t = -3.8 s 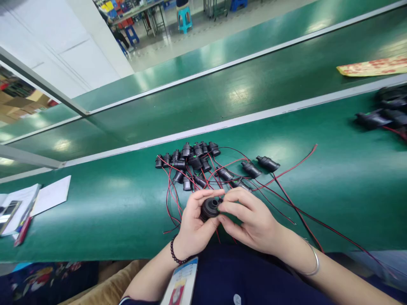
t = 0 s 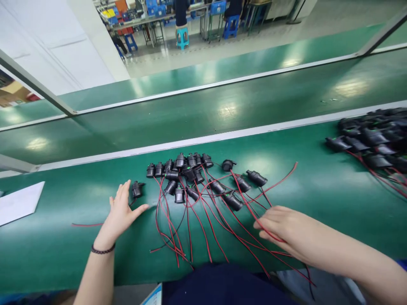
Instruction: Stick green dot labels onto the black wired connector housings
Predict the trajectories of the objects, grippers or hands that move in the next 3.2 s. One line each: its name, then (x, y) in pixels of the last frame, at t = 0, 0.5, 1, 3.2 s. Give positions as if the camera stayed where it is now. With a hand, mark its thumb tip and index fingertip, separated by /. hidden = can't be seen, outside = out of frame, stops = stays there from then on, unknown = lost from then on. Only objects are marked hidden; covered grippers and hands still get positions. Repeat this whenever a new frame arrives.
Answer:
black connector housing with red and black wires: (228, 165) (228, 167) (259, 160) hidden
small bunch of black wired connector housings: (193, 177) (192, 179) (232, 167) hidden
left hand: (146, 200)/(132, 179) (183, 205)/(167, 173) (245, 199)/(228, 160) (219, 250)/(212, 231)
right hand: (264, 219)/(258, 204) (237, 225)/(242, 184) (261, 208)/(264, 183) (154, 259)/(144, 253)

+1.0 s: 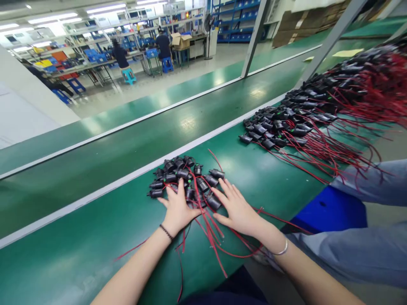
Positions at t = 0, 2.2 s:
left hand: (202, 208)/(179, 177) (192, 276)/(183, 257)
right hand: (215, 211)/(211, 187) outside

